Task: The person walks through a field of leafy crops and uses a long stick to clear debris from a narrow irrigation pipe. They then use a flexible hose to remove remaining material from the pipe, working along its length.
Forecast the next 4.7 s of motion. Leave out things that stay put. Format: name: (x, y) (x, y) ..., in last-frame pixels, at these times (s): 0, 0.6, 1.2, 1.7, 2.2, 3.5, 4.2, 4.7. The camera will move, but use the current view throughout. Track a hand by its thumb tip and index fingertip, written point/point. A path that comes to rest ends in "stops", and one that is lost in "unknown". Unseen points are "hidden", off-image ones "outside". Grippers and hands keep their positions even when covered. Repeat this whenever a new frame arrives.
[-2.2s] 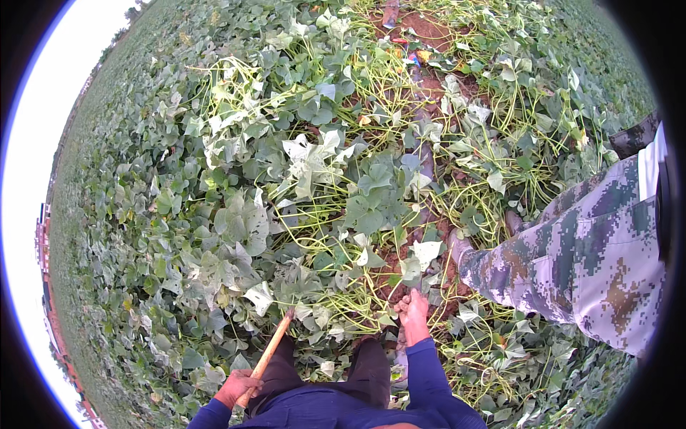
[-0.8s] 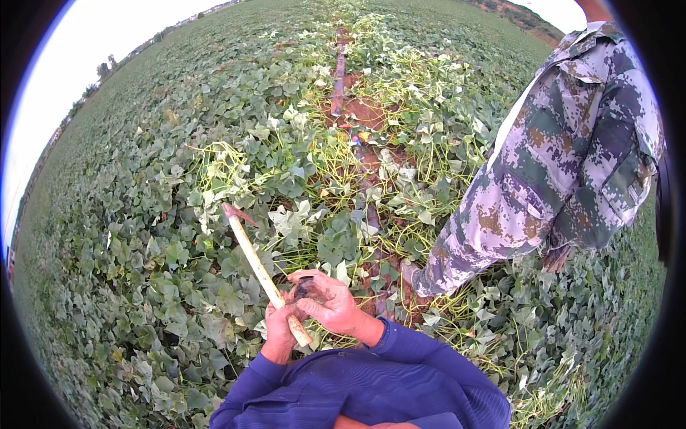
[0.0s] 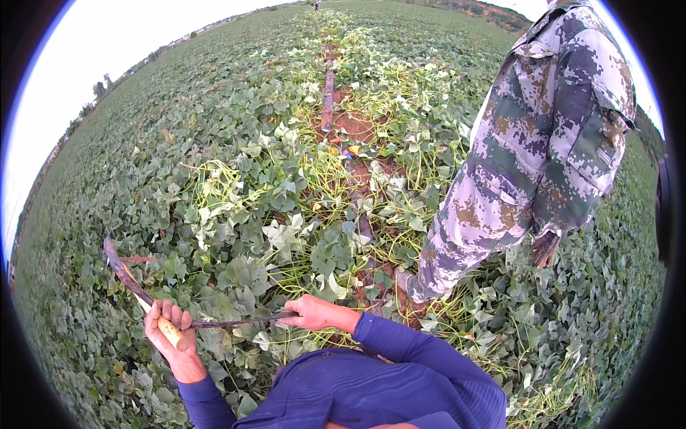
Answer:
wooden-handled sickle: (147, 308) (141, 325) (86, 375) (130, 380) (172, 315) (187, 290) (175, 320) (186, 274)
narrow black drip tape strip: (244, 321) (274, 333) (282, 327) (352, 219) (298, 271) (277, 299) (331, 274) (366, 206)
left hand: (152, 305)/(158, 304) (154, 323)/(159, 330) (83, 361)/(91, 370) (134, 364)/(138, 367) (197, 316)/(199, 322) (213, 298)/(214, 302) (194, 325)/(197, 330) (204, 276)/(206, 286)
right hand: (285, 322)/(294, 318) (350, 285)/(355, 291) (363, 281)/(373, 285) (390, 155)/(392, 173) (295, 269)/(301, 261) (304, 299)/(305, 288) (402, 269)/(406, 271) (411, 233)/(416, 233)

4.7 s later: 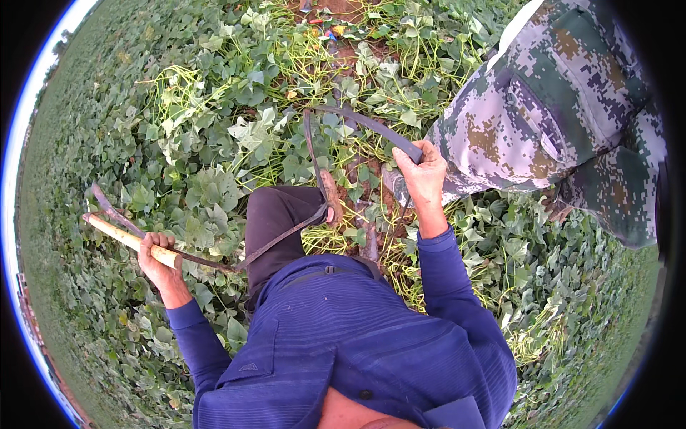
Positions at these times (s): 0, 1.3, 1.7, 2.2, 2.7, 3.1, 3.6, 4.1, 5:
wooden-handled sickle: (128, 239) (201, 68) (240, 4) outside outside outside outside outside outside
narrow black drip tape strip: (332, 109) outside outside outside outside outside outside outside outside
left hand: (147, 233)/(151, 243) (220, 68)/(222, 70) (263, 8)/(261, 10) outside outside outside outside outside outside
right hand: (397, 149)/(405, 149) outside outside outside outside outside outside outside outside

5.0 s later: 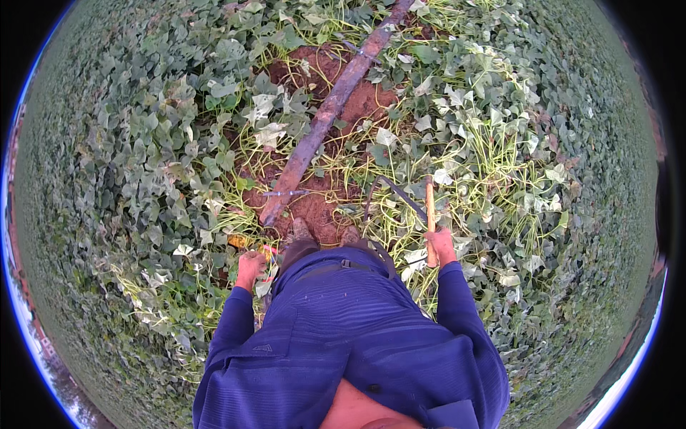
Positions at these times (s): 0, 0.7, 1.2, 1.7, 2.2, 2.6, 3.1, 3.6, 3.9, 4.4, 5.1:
wooden-handled sickle: (431, 214) (403, 218) (366, 198) (305, 163) (238, 151) (226, 139) (213, 135) (216, 139) (227, 145) (231, 145) (223, 141)
narrow black drip tape strip: (405, 197) (413, 229) (349, 176) (319, 176) (251, 164) (237, 148) (224, 143) (233, 153) (249, 136) (246, 139) (244, 145)
left hand: (264, 256)/(264, 259) (243, 268)/(243, 269) (226, 255)/(224, 256) (239, 255)/(237, 253) (195, 265)/(195, 266) (195, 263)/(196, 264) (191, 269)/(191, 271) (186, 258)/(187, 260) (192, 268)/(193, 270) (201, 277)/(201, 278) (193, 260)/(194, 262)
right hand: (426, 233)/(430, 232) (410, 249)/(416, 244) (372, 222)/(378, 217) (326, 198)/(328, 185) (253, 182)/(255, 171) (237, 163)/(241, 154) (223, 157)/(226, 155) (221, 159)/(224, 159) (241, 145)/(244, 150) (239, 152)/(244, 151) (239, 161)/(241, 155)

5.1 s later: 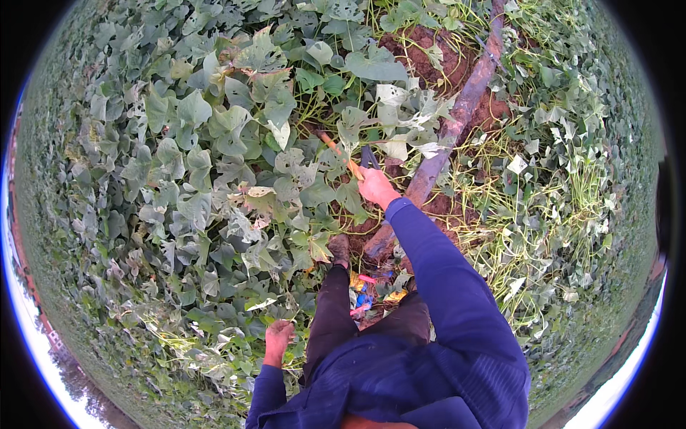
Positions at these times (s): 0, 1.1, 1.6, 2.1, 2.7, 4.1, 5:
narrow black drip tape strip: (368, 158) (393, 158) (501, 288) (527, 351) (514, 339) (532, 270) (554, 256)
left hand: (292, 325)/(291, 325) (294, 335)/(293, 335) (346, 301)/(340, 296) (510, 356)/(530, 331) (523, 359)/(522, 356) (476, 326)/(481, 314) (466, 314)/(467, 311)
right hand: (362, 182)/(361, 171) (383, 166)/(396, 167) (518, 275)/(518, 266) (526, 360)/(524, 349) (474, 362)/(513, 327) (537, 303)/(538, 297) (540, 298)/(537, 295)

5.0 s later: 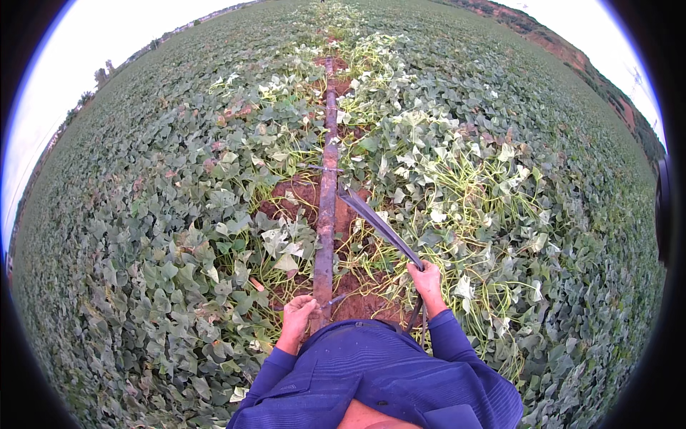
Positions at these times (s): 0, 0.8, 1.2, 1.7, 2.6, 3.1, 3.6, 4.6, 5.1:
narrow black drip tape strip: (391, 234) (391, 228) (393, 227) (436, 214) (512, 239) (488, 255) stops
wide muddy flat hose with connectors: (327, 204) (327, 204) (327, 204) (327, 204) (327, 204) (327, 204) (327, 204) (343, 174) (338, 161)
left hand: (311, 301)/(313, 299) (310, 304)/(311, 301) (310, 306)/(310, 304) (311, 307)/(313, 305) (306, 312)/(306, 310) (290, 370)/(291, 370) (286, 373)/(287, 374) (336, 263)/(328, 235) (345, 261)/(339, 255)
right hand: (408, 264)/(413, 267) (411, 263)/(416, 264) (413, 265)/(418, 265) (451, 244)/(456, 245) (426, 281)/(437, 276) (337, 326)/(346, 330) (320, 323)/(325, 325) (358, 248)/(353, 246) (356, 245)/(352, 239)

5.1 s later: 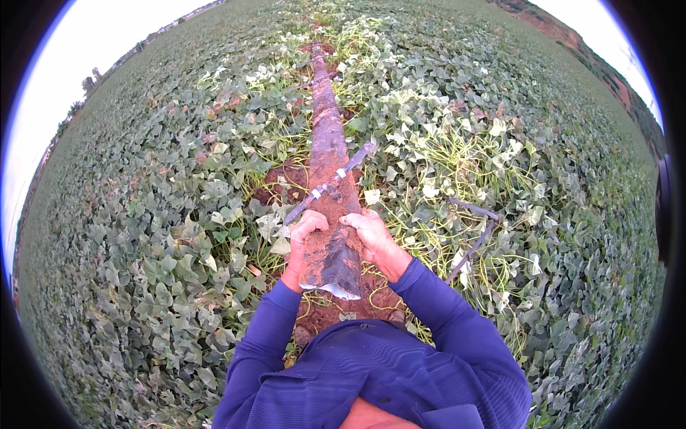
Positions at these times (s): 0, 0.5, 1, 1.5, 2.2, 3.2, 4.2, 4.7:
wide muddy flat hose with connectors: (329, 139) (328, 133) (307, 132) (290, 177) (300, 159) (294, 107) (273, 62) (272, 57)
left hand: (334, 234)/(327, 228) (319, 220)/(312, 225) (284, 216)/(284, 227) (268, 249)/(262, 236) (261, 244)/(257, 254) (209, 163)/(206, 155) (187, 89)/(188, 90) (192, 82)/(187, 93)
right hand: (344, 218)/(340, 213) (337, 218)/(335, 217) (316, 217)/(314, 217) (407, 250)/(402, 262) (363, 225)/(371, 231) (259, 134)/(270, 128) (277, 68)/(272, 53) (277, 57)/(279, 53)

